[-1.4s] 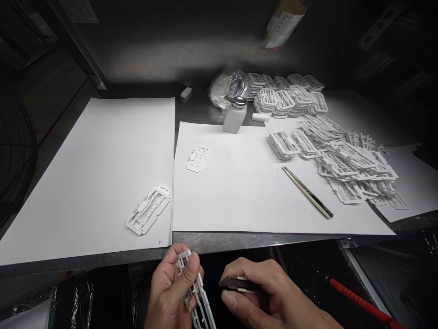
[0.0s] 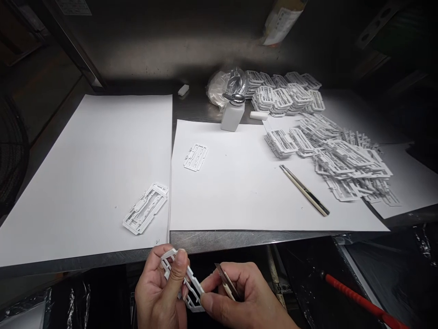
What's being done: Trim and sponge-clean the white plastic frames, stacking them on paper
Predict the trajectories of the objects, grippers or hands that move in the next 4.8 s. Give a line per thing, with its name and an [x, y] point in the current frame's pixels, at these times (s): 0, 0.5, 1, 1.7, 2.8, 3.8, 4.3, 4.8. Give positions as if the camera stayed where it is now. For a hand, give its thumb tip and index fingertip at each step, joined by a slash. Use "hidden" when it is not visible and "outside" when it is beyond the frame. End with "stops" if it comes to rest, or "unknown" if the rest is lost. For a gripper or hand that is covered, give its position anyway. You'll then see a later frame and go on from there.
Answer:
white plastic frame: [185, 281] [186, 280] [200, 299] [199, 296] [199, 293] [196, 287] [196, 283] [192, 273]
metal utility knife: [229, 284] [231, 286] [226, 295] [224, 305] [229, 291] [222, 286] [234, 278] [235, 286]
left hand: [181, 249]/[176, 257] [185, 246]/[178, 256] [206, 252]/[202, 260] [208, 250]/[203, 261] [205, 249]/[200, 260] [198, 245]/[191, 255] [196, 241]/[191, 253] [194, 238]/[187, 245]
right hand: [199, 298]/[203, 308] [199, 300]/[196, 308] [210, 314]/[210, 325] [226, 310]/[217, 325] [223, 306]/[217, 324] [215, 309]/[226, 306] [220, 291]/[233, 304] [205, 283]/[207, 298]

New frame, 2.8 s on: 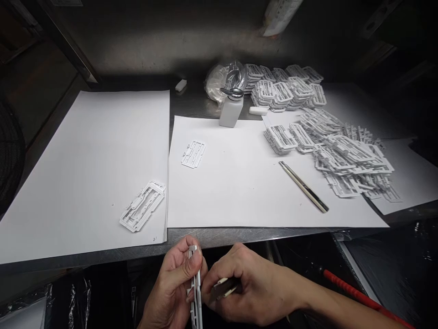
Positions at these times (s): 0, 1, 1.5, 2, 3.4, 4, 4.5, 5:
white plastic frame: [195, 289] [192, 283] [192, 279] [188, 270] [186, 262] [180, 270] [152, 247] [142, 198]
metal utility knife: [224, 287] [218, 282] [231, 274] [231, 283] [214, 290] [254, 192] [258, 202] [258, 202]
left hand: [201, 246]/[196, 257] [194, 242]/[188, 252] [193, 238]/[188, 250] [191, 235]/[184, 242] [197, 234]/[186, 240] [182, 233]/[166, 231] [144, 209]/[157, 199] [137, 195]/[141, 187]
right hand: [219, 302]/[212, 320] [211, 305]/[222, 302] [216, 287]/[229, 300] [201, 279]/[203, 294] [211, 269]/[204, 277] [246, 193]/[244, 192] [145, 262]/[161, 256] [155, 213]/[157, 202]

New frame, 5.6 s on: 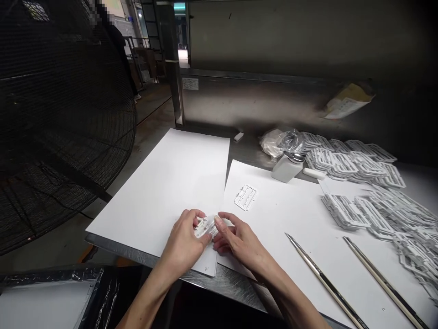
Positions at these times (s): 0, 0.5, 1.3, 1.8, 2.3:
small stack of white plastic frames: [205, 228] [197, 262] [143, 319] outside outside
left hand: [207, 232]/[207, 221] [201, 279]/[190, 229] [130, 298]/[155, 290] [135, 299]/[164, 297] outside/[69, 324]
right hand: [215, 216]/[215, 216] [202, 243]/[202, 232] [161, 304]/[166, 259] [152, 310]/[150, 281] outside/[59, 319]

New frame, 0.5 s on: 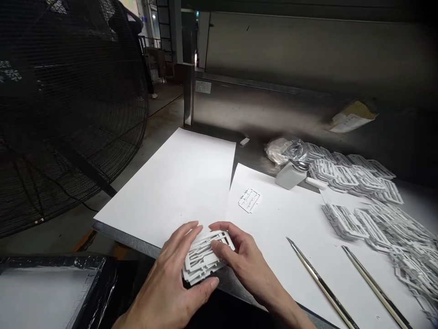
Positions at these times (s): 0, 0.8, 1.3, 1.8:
small stack of white plastic frames: [206, 256] [153, 305] [149, 316] outside
left hand: [208, 272]/[199, 224] [141, 284]/[164, 279] [146, 285]/[173, 286] outside/[76, 306]
right hand: [212, 238]/[210, 228] [175, 290]/[175, 251] [165, 294]/[161, 269] [73, 319]/[70, 299]

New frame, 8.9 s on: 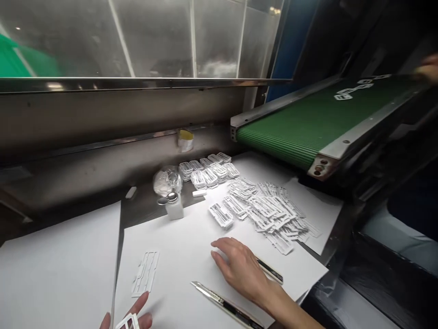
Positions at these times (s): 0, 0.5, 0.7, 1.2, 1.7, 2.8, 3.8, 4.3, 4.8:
white sponge block: [199, 193] [199, 193] [197, 191] [189, 189] [176, 193] [174, 195] [203, 221] [209, 294] outside
white plastic frame: hidden hidden hidden [169, 266] [165, 279] [165, 279] [166, 282] [156, 328] outside
right hand: [217, 251]/[211, 245] [185, 222]/[186, 215] [193, 198]/[194, 192] [184, 193]/[184, 186] [173, 196]/[172, 191] [172, 196]/[172, 192] [198, 223]/[196, 221] [202, 300]/[196, 288] outside

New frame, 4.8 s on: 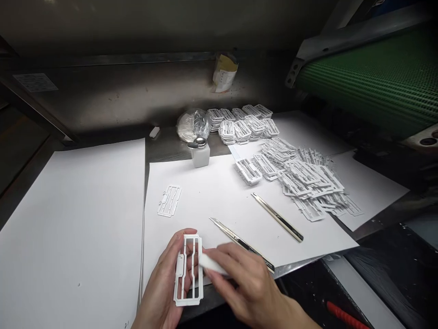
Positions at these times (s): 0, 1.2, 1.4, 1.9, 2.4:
white sponge block: [213, 264] [207, 248] [205, 244] [231, 250] [233, 256]
white plastic frame: [189, 270] [190, 279] [188, 282] [186, 276] [177, 272]
left hand: [182, 234]/[191, 231] [181, 241]/[191, 240] [181, 243]/[190, 244] [182, 240]/[198, 237] [174, 235]/[189, 231]
right hand: [213, 271]/[202, 255] [206, 250]/[196, 238] [200, 245]/[194, 237] [226, 251]/[219, 240] [227, 259]/[220, 248]

